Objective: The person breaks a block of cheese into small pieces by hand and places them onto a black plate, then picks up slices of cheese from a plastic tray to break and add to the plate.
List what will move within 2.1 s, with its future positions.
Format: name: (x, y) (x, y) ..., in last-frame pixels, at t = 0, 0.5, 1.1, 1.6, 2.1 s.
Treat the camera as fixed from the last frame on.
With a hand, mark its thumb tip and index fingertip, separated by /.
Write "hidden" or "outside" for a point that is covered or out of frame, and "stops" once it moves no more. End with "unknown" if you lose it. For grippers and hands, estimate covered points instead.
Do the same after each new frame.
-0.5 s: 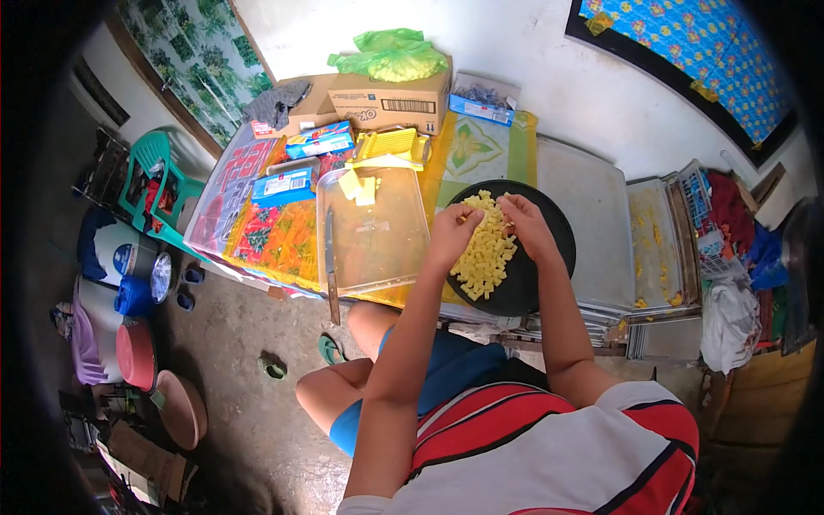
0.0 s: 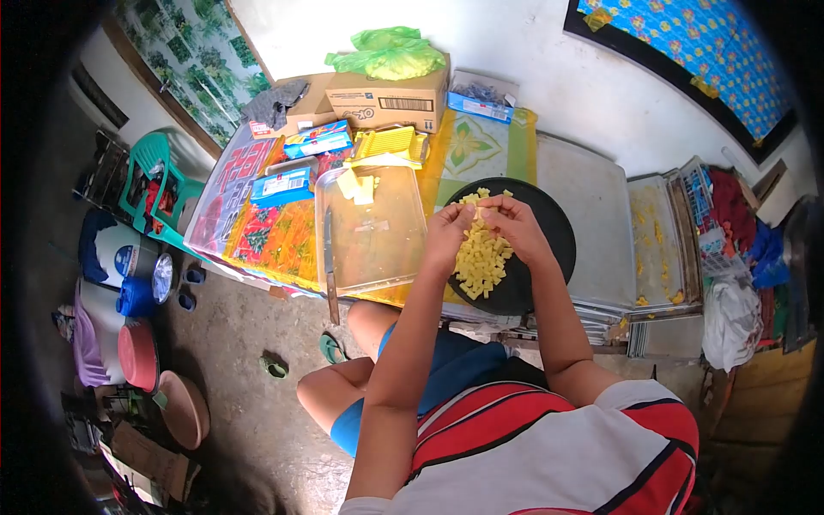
small yellow cheese pieces: (478, 214) (487, 228) (473, 213) (480, 215) (480, 215)
left hand: (471, 207)/(477, 214) (488, 238)/(481, 227) (470, 215)/(464, 207) stops
right hand: (485, 214)/(480, 208) (496, 225)/(495, 216) (481, 208)/(480, 213) (490, 208)/(486, 203) (498, 206)/(493, 200)

